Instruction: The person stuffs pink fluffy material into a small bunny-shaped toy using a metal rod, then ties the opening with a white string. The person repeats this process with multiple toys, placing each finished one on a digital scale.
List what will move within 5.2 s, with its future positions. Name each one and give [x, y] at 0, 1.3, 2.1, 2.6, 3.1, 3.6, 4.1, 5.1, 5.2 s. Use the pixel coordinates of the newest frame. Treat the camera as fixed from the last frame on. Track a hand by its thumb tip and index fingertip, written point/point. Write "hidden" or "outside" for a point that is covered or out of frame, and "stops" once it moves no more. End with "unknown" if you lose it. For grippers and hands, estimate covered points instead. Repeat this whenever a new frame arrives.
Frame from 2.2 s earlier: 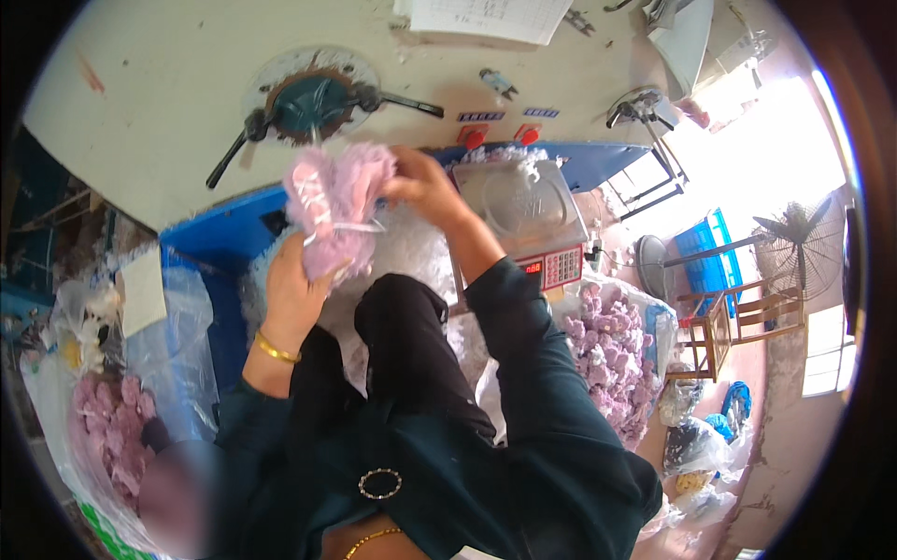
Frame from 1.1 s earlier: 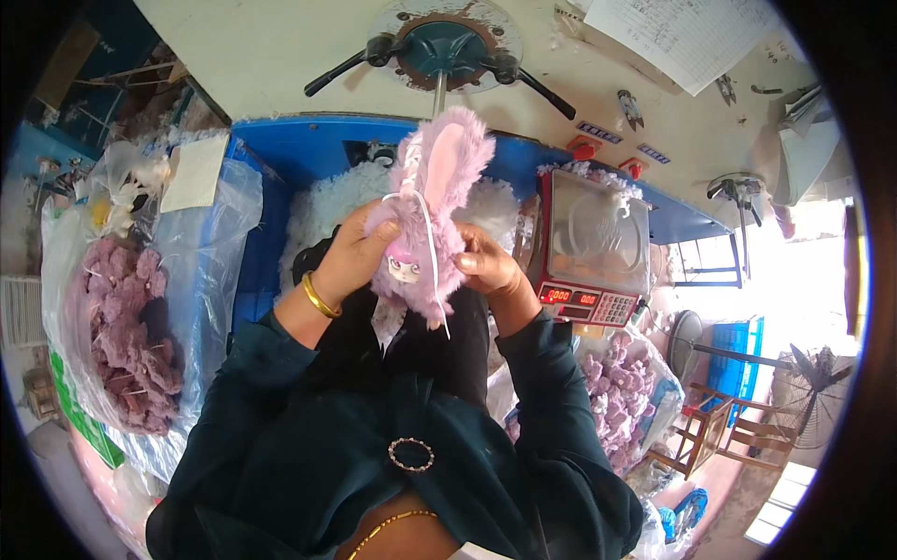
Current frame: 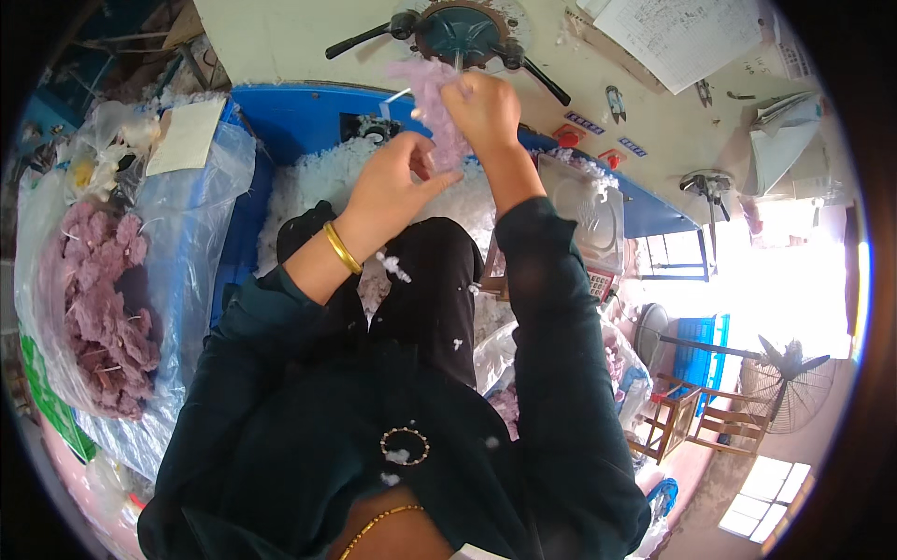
pink plush bunny toy: [436, 112] [434, 120] [446, 129] [428, 131] [436, 118] [438, 107] [430, 104] [447, 128] [448, 112]
left hand: [454, 176]/[430, 151] [437, 128]/[432, 129] [438, 177]/[442, 149] [418, 189]/[433, 152] [454, 155]/[464, 147] [421, 126]/[423, 117] [420, 140]/[414, 113] [428, 130]/[423, 123] [431, 111]/[429, 110]
right hand: [446, 91]/[461, 98] [439, 78]/[451, 96] [458, 139]/[469, 150] [444, 149]/[457, 160] [447, 139]/[469, 114] [404, 135]/[454, 109] [426, 109]/[456, 105] [428, 132]/[447, 106] [425, 112]/[444, 90]

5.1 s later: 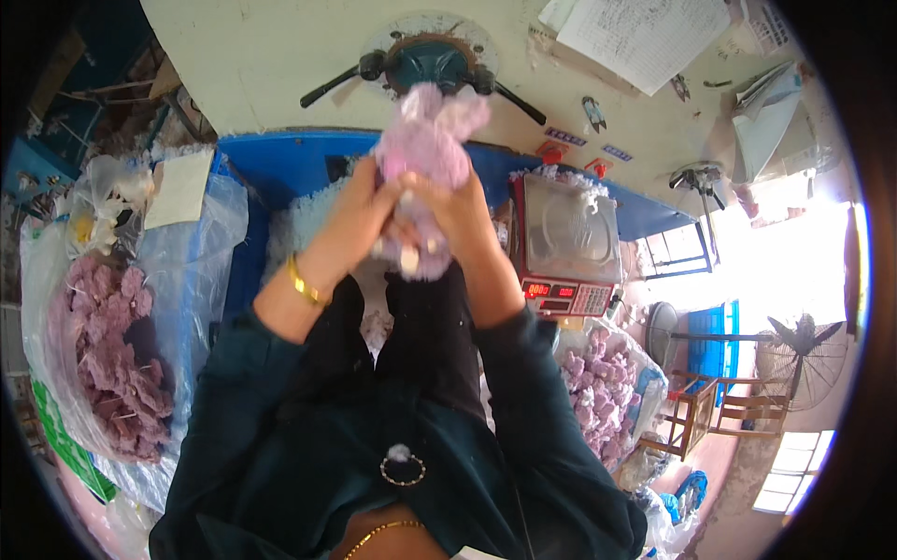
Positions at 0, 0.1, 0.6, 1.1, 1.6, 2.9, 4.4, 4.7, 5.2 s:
pink plush bunny toy: [423, 168] [423, 151] [421, 181] [418, 204] [570, 238] [432, 160] hidden hidden hidden
pink plush bunny toy: hidden hidden hidden hidden hidden hidden [156, 295] [167, 246] [367, 238]
left hand: [404, 174]/[400, 164] [405, 153]/[405, 150] [406, 209]/[402, 170] [375, 211]/[395, 209] [363, 229]/[356, 210] [440, 207]/[409, 157] [149, 290]/[145, 289] [152, 230]/[154, 230] [328, 261]/[323, 234]
right hand: [403, 176]/[422, 144] [399, 155]/[418, 128] [394, 248]/[424, 165] [402, 264]/[425, 194] [572, 226]/[569, 222] [428, 206]/[437, 166] [354, 308]/[342, 283] [329, 324]/[314, 302] [352, 256]/[351, 215]

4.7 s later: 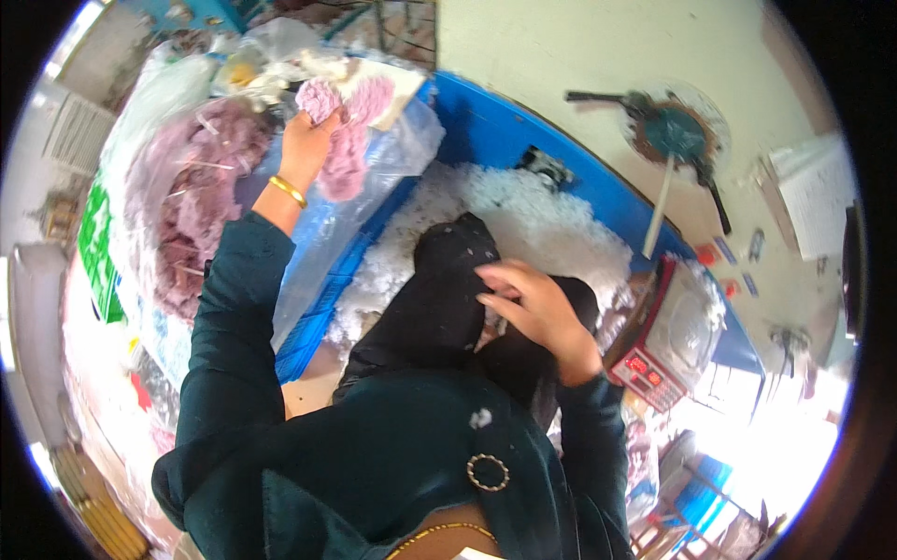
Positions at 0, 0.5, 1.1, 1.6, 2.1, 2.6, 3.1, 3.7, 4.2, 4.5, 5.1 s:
pink plush bunny toy: [342, 137] [573, 249] [601, 298] [625, 258] [625, 222] [626, 240] [645, 224] [637, 241] [598, 261] [604, 256] [627, 215]
left hand: [335, 114]/[334, 115] [536, 251]/[549, 225] [571, 312]/[592, 292] [608, 246]/[609, 237] [628, 197]/[631, 209] [616, 232]/[613, 225] [624, 259]/[624, 228] [616, 263]/[613, 235] [610, 238]/[624, 262] [617, 222]/[637, 227] [608, 272]/[610, 245]
right hand: [490, 302]/[486, 274] [554, 258]/[569, 221] [587, 329]/[594, 281] [625, 276]/[638, 260] [651, 198]/[661, 202] [655, 214]/[661, 210] [670, 176]/[678, 177] [663, 196]/[662, 202] [609, 267]/[604, 272] [602, 276]/[622, 288] [637, 211]/[644, 226]

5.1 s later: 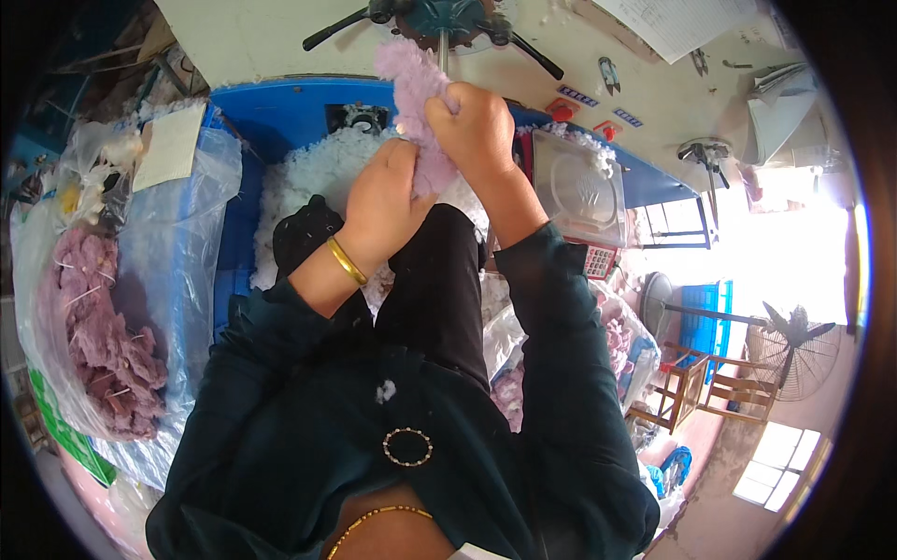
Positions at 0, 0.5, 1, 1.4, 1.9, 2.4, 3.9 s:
pink plush bunny toy: [422, 119] [417, 108] [413, 114] [421, 98] [420, 121] [413, 115] [414, 117]
left hand: [431, 185]/[416, 158] [437, 135]/[426, 144] [430, 134]/[418, 127] [443, 91]/[442, 105] [432, 160]/[434, 145] [424, 161]/[425, 135] [458, 157]/[454, 127]
right hand: [432, 109]/[451, 119] [427, 67]/[444, 75] [425, 73]/[444, 84] [431, 59]/[444, 69] [438, 127]/[457, 138] [434, 105]/[451, 121] [440, 167]/[446, 101]

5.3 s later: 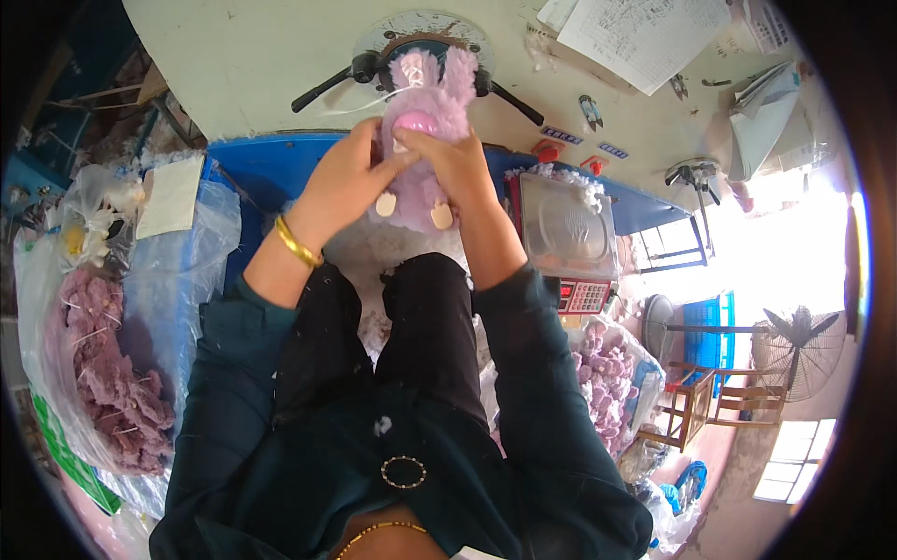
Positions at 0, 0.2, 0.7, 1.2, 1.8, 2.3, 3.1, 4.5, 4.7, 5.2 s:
pink plush bunny toy: [423, 144] [423, 179] [524, 215] [567, 236] [379, 302] [494, 121] hidden hidden hidden hidden
pink plush bunny toy: hidden hidden hidden hidden hidden hidden [108, 357] [423, 274] [413, 268] [399, 161]
left hand: [411, 159]/[390, 131] [406, 220]/[381, 165] [348, 288]/[342, 256] [336, 299]/[338, 285] [407, 303]/[398, 268] [458, 207]/[423, 163] [104, 352]/[95, 354] [392, 300]/[400, 276] [391, 277]/[392, 257] [386, 166]/[391, 157]
right hand: [400, 132]/[424, 111] [395, 185]/[424, 146] [518, 228]/[526, 214] [625, 223]/[630, 241] [416, 310]/[424, 260] [451, 197]/[453, 172] [601, 326]/[605, 306] [419, 320]/[407, 260] [428, 303]/[411, 265] [418, 167]/[439, 151]

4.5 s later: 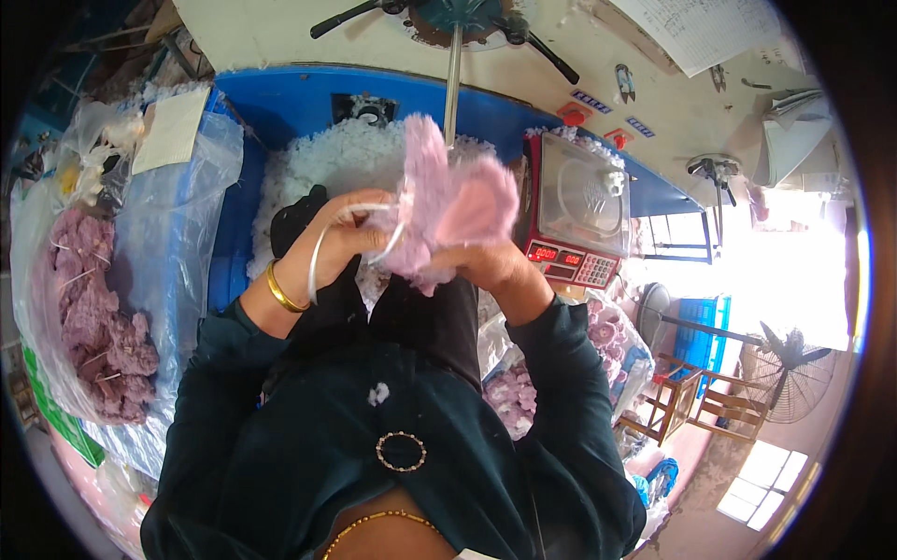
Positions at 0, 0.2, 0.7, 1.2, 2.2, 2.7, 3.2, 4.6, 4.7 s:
pink plush bunny toy: [437, 217] [427, 209] [421, 97] [440, 143] [453, 127] [414, 166] [435, 88] [417, 120] [422, 111]
left hand: [400, 242]/[411, 217] [402, 217]/[405, 196] [406, 101]/[413, 93] [418, 122]/[427, 122] [437, 174]/[417, 149] [420, 152]/[435, 151] [453, 136]/[443, 146] [444, 115]/[429, 142] [445, 111]/[427, 138]
right hand: [429, 266]/[420, 200] [440, 249]/[425, 206] [442, 104]/[466, 92] [462, 87]/[474, 83] [448, 90]/[455, 95] [415, 198]/[428, 188] [442, 66]/[462, 74] [434, 84]/[449, 102] [436, 80]/[451, 100]

